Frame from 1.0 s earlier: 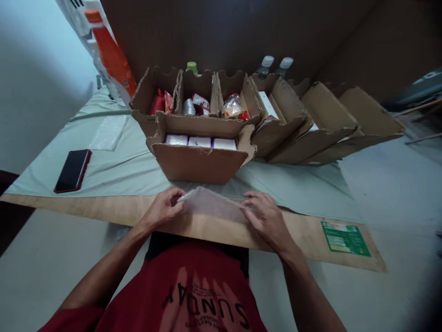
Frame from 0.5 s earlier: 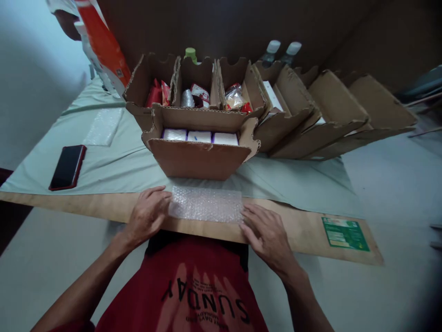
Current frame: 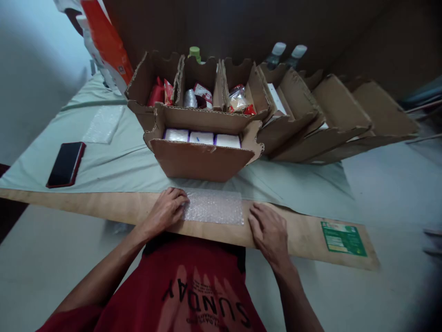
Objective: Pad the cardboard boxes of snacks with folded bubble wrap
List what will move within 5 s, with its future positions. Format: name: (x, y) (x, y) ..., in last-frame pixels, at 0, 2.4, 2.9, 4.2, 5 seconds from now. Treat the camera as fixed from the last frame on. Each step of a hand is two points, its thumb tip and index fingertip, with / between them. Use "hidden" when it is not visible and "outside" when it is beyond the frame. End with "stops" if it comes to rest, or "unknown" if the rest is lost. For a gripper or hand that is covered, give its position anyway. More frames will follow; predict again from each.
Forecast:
folded clear bubble wrap sheet: (210, 207) (205, 138) (203, 137) (95, 159) (112, 89)
cardboard box of white and purple packs: (203, 153) (203, 153) (204, 150) (97, 164) (112, 109)
left hand: (180, 204)/(188, 201) (169, 133)/(170, 132) (177, 155)/(168, 143) (113, 205)/(62, 194) (141, 149)/(115, 128)
right hand: (248, 214)/(244, 206) (253, 129)/(241, 131) (230, 163)/(235, 147) (133, 139)/(130, 117) (159, 167)/(152, 161)

